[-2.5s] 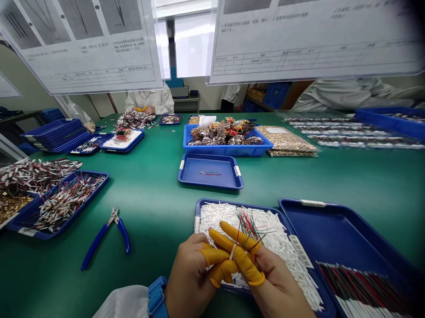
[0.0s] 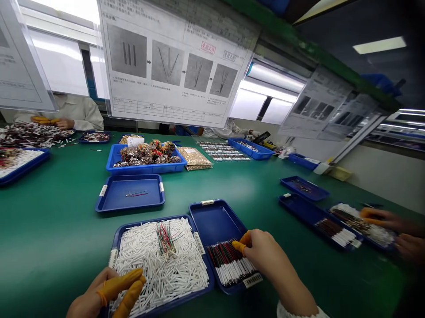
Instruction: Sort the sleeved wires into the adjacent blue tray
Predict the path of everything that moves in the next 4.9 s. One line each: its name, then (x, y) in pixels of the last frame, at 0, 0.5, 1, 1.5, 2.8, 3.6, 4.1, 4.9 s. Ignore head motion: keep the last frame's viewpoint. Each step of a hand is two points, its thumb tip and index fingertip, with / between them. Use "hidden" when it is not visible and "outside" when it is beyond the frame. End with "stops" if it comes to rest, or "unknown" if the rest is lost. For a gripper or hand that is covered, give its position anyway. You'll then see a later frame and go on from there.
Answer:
bundle of red, green and black wires: (165, 240) (165, 237) (158, 249) (142, 254) (138, 250) stops
right hand: (247, 245)/(240, 248) (167, 244)/(170, 240) (161, 242)/(160, 245) (152, 250)/(155, 244) (161, 249)/(161, 240) (155, 253)/(158, 258) (152, 263)/(156, 267) (173, 270)/(168, 272)

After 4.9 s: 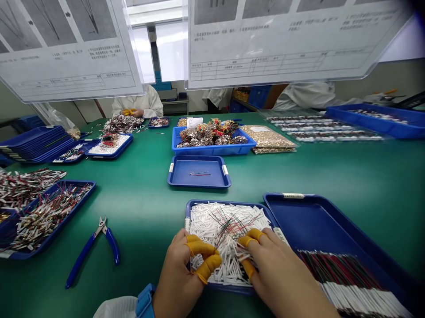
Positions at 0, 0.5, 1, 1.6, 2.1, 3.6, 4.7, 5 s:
small bunch of thin wires: (221, 240) (220, 239) (220, 241) (220, 241) (223, 246) (225, 246) (232, 253) (232, 253)
pinch of white sleeves: (243, 254) (243, 234) (250, 226) (241, 226) (247, 229) (244, 236) (247, 234) (243, 236)
left hand: (218, 255)/(217, 259) (212, 254)/(215, 258) (211, 255)/(215, 258) (211, 256)/(216, 259) (214, 261)/(219, 261) (214, 261)/(220, 262) (217, 268)/(223, 269) (217, 269)/(224, 270)
right hand: (249, 257)/(242, 256) (247, 244)/(235, 235) (243, 229)/(241, 219) (243, 229)/(235, 220) (250, 230)/(240, 218) (247, 238)/(233, 227) (250, 233)/(251, 225) (242, 234)/(247, 227)

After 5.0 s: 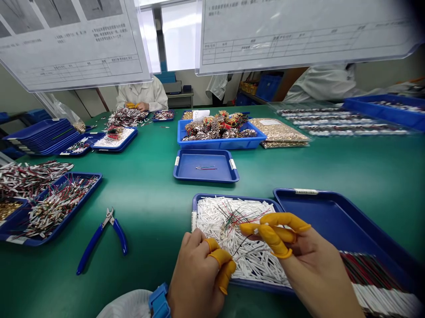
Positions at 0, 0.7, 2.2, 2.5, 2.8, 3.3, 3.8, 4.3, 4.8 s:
small bunch of thin wires: (242, 247) (238, 247) (232, 246) (237, 250) (328, 262) (375, 277) hidden hidden hidden
small bunch of thin wires: hidden hidden hidden hidden hidden hidden (227, 230) (234, 239) (227, 234)
left hand: (226, 263)/(233, 264) (238, 262)/(235, 263) (245, 267)/(238, 264) (242, 266)/(238, 288) (248, 274)/(242, 256) (217, 242)/(219, 242) (217, 240)/(217, 247) (236, 260)/(235, 256) (224, 251)/(226, 248)
right hand: (256, 228)/(261, 222) (230, 249)/(238, 223) (235, 253)/(233, 245) (233, 254)/(232, 259) (317, 246)/(310, 247) (374, 264)/(370, 267) (253, 223)/(247, 220) (230, 242)/(234, 239) (231, 238)/(228, 232)

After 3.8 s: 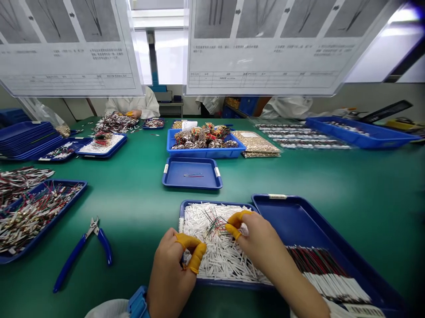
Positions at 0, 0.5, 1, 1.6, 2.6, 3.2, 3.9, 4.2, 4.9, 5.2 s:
small bunch of thin wires: (211, 234) (216, 241) (211, 236) (219, 241) (209, 234) (211, 234) (218, 239) stops
pinch of white sleeves: hidden hidden hidden hidden hidden (227, 252) (242, 220) (244, 219) (242, 224) (241, 222)
left hand: (202, 243)/(202, 250) (218, 261)/(218, 258) (208, 253)/(210, 250) (207, 256)/(214, 261) (202, 249)/(205, 257) (207, 251)/(209, 252) (205, 253)/(213, 254) stops
right hand: (234, 226)/(229, 224) (213, 244)/(217, 240) (214, 239)/(212, 235) (236, 222)/(236, 221) (239, 226)/(238, 222) (246, 257)/(232, 258) (238, 224)/(239, 218) (239, 227)/(242, 217) (237, 224)/(238, 221) (237, 225)/(236, 218)

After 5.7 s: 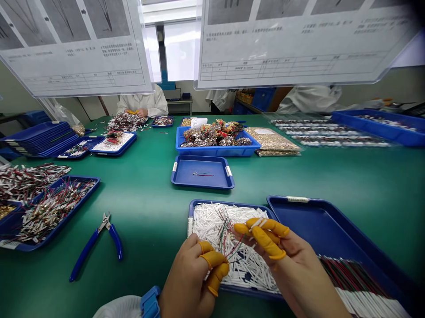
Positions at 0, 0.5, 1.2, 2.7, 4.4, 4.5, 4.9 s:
small bunch of thin wires: (233, 250) (235, 252) (241, 260) (241, 262) (227, 250) (230, 252) (235, 252)
pinch of white sleeves: (256, 224) (253, 230) (251, 243) (257, 236) hidden hidden hidden
left hand: (223, 263)/(232, 270) (223, 263)/(232, 270) (225, 266)/(236, 269) (227, 269)/(235, 275) (231, 269)/(227, 280) (232, 270)/(228, 281) (238, 279)/(234, 287)
right hand: (251, 229)/(248, 223) (250, 233)/(243, 228) (262, 240)/(247, 231) (256, 239)/(251, 227) unknown

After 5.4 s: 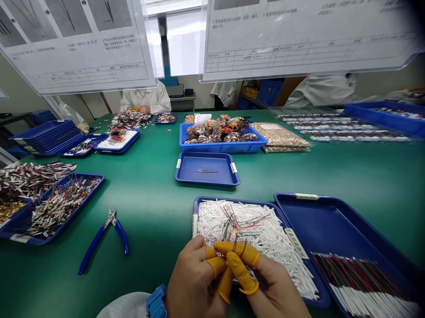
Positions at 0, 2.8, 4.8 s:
small bunch of thin wires: (236, 252) outside hidden
left hand: (229, 270)/(229, 291) (388, 315)/(393, 296) unknown
right hand: (226, 262)/(213, 246) outside unknown

